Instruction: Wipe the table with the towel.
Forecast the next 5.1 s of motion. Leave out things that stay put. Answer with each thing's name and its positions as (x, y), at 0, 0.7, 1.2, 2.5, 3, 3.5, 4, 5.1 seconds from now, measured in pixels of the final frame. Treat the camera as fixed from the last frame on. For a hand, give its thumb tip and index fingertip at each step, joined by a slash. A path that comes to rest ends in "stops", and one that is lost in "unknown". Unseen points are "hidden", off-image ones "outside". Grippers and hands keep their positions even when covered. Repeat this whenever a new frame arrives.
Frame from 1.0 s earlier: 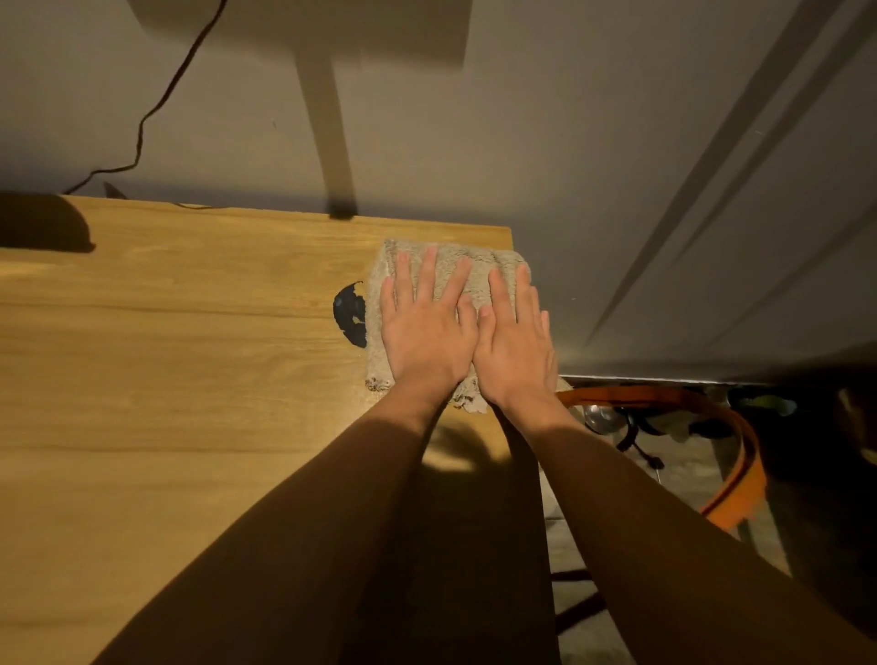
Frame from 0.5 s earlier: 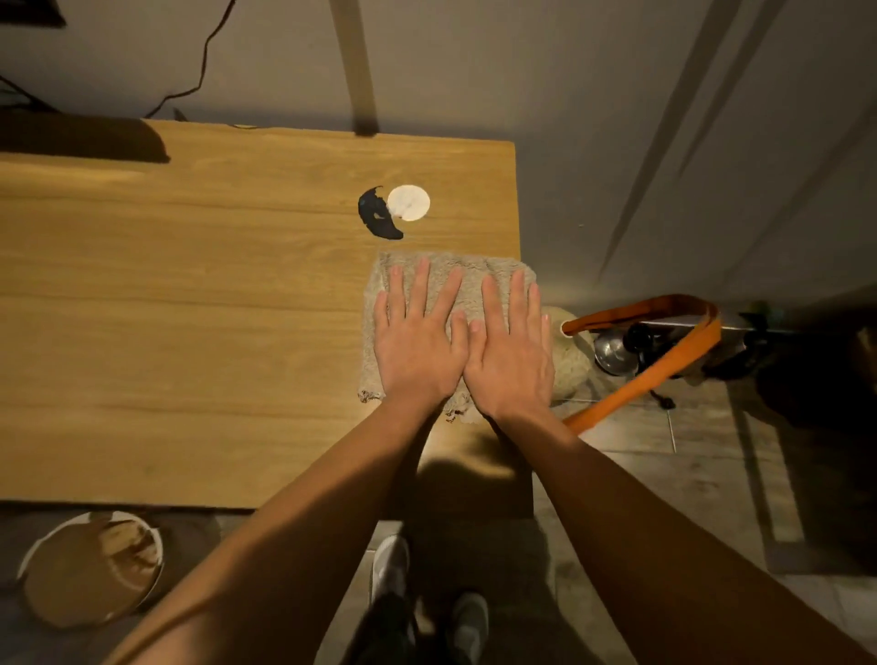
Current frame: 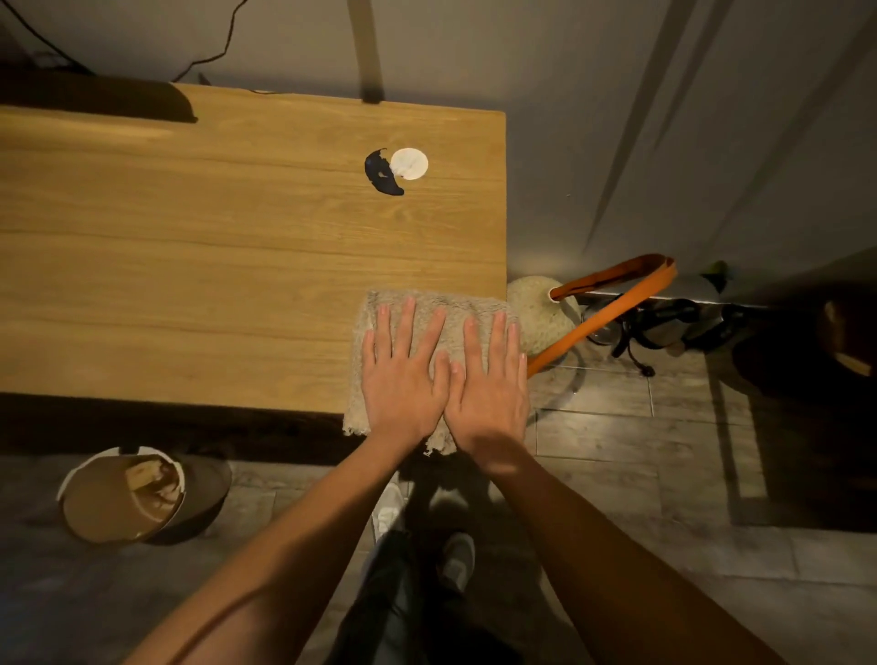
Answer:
beige towel: (433, 367) (441, 384) (439, 415) outside outside outside outside outside
left hand: (439, 351)/(433, 310) (392, 366)/(406, 327) (382, 421)/(385, 400) outside outside unknown
right hand: (462, 361)/(482, 320) (484, 388)/(490, 344) (488, 419)/(486, 386) (18, 598)/outside outside outside outside outside

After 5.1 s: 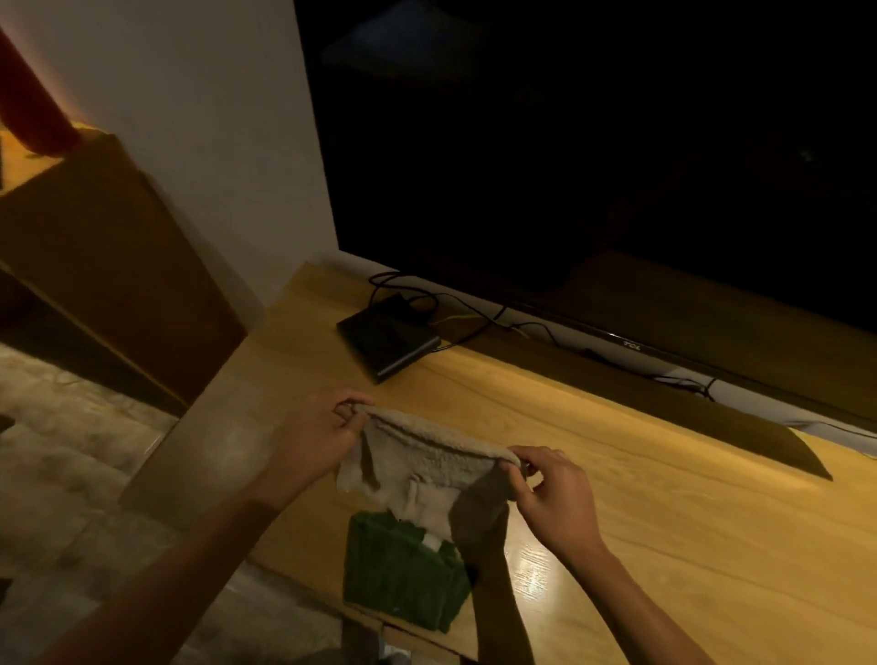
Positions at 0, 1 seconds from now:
beige towel: (428, 472) (438, 448)
left hand: (362, 416)/(375, 407) (401, 391)/(411, 369)
right hand: (506, 462)/(502, 453) (520, 412)/(526, 410)

